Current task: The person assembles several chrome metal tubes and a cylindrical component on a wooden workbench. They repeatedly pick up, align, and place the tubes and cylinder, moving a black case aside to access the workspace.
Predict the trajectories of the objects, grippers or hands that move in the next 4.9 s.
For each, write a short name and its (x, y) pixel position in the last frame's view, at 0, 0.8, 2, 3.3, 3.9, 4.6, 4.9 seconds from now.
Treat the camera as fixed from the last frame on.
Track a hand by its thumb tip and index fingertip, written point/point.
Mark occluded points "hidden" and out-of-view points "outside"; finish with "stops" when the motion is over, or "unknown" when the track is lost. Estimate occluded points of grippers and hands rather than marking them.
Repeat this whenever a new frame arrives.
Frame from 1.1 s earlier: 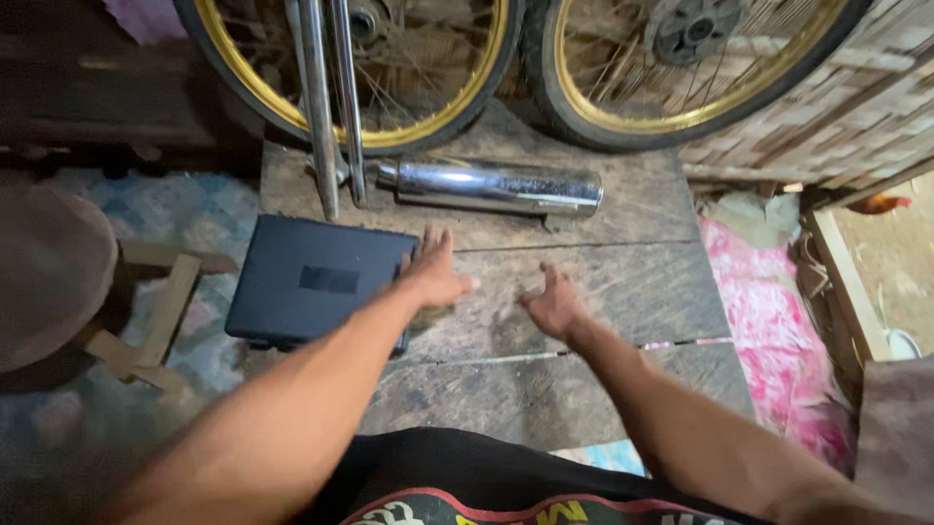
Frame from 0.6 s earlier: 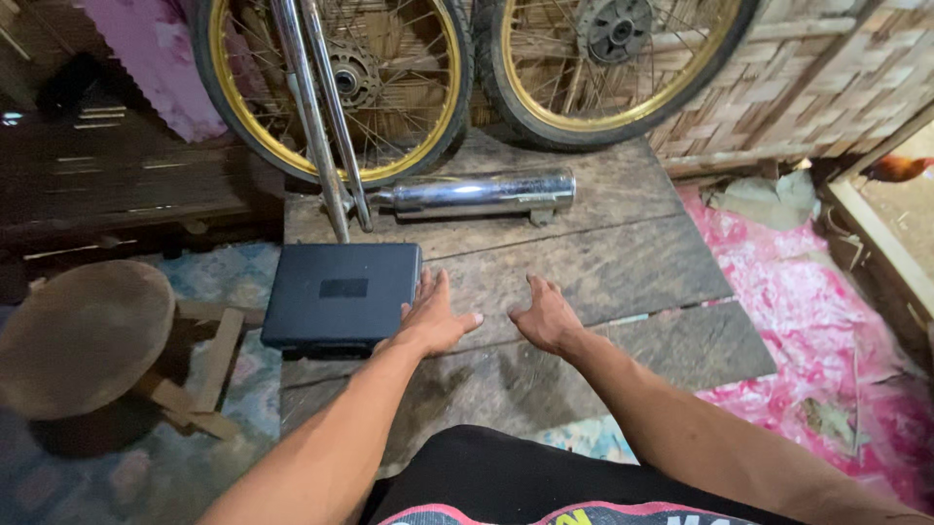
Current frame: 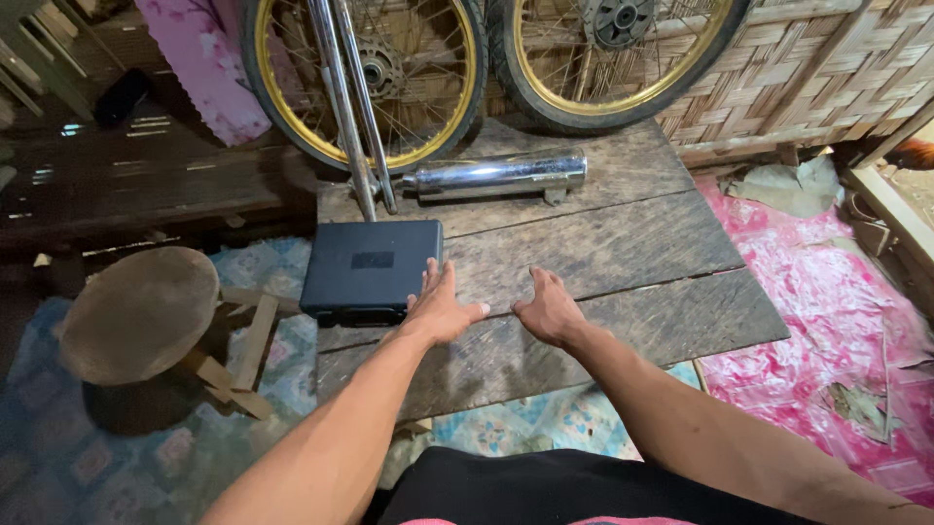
black plastic case: (372, 265) (372, 265) (372, 265) (361, 287) (364, 285) (386, 285) (405, 285)
left hand: (486, 311)/(444, 260) (392, 287)/(373, 232) (367, 284)/(351, 232) (295, 331)/(336, 278) (292, 335)/(333, 278) (310, 326)/(353, 284) (327, 326)/(370, 281)
right hand: (515, 303)/(537, 267) (413, 294)/(448, 267) (400, 290)/(434, 265) (323, 338)/(358, 302) (326, 337)/(357, 300) (346, 341)/(384, 303) (352, 341)/(391, 309)

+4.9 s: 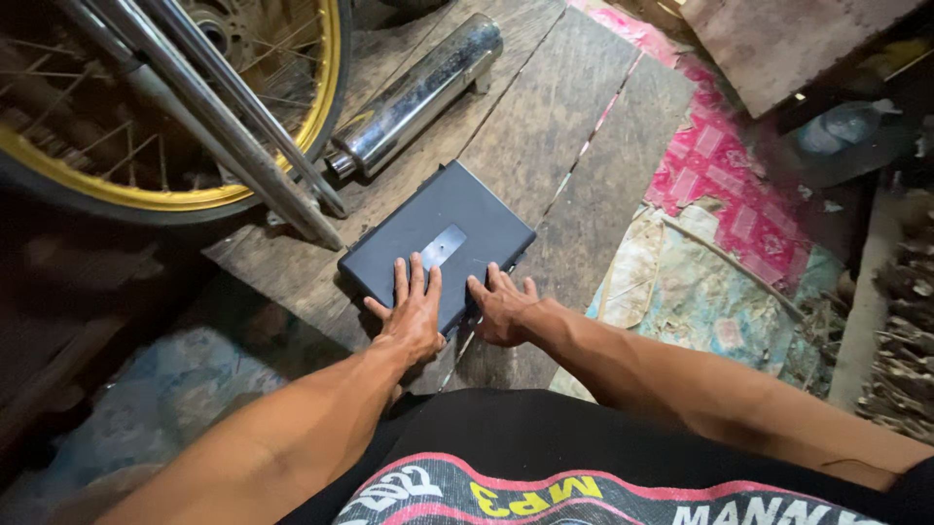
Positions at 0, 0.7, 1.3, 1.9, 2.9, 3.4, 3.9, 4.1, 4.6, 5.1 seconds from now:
black plastic case: (436, 249) (446, 235) (453, 236) (461, 224) (443, 226) (416, 225) stops
left hand: (438, 343)/(434, 267) (441, 343)/(440, 266) (452, 355)/(433, 279) (465, 341)/(443, 266) (366, 311)/(339, 239) (260, 269)/(224, 193) (192, 225)/(143, 148) (167, 207)/(126, 118) (56, 138)/(32, 44) (15, 91)/(28, 23)
right hand: (480, 332)/(473, 276) (473, 331)/(470, 276) (466, 330)/(470, 277) (475, 314)/(484, 269) (386, 324)/(410, 274) (325, 311)/(349, 266) (246, 271)/(265, 246) (217, 229)/(233, 196) (131, 165)/(147, 146) (110, 159)/(135, 145)

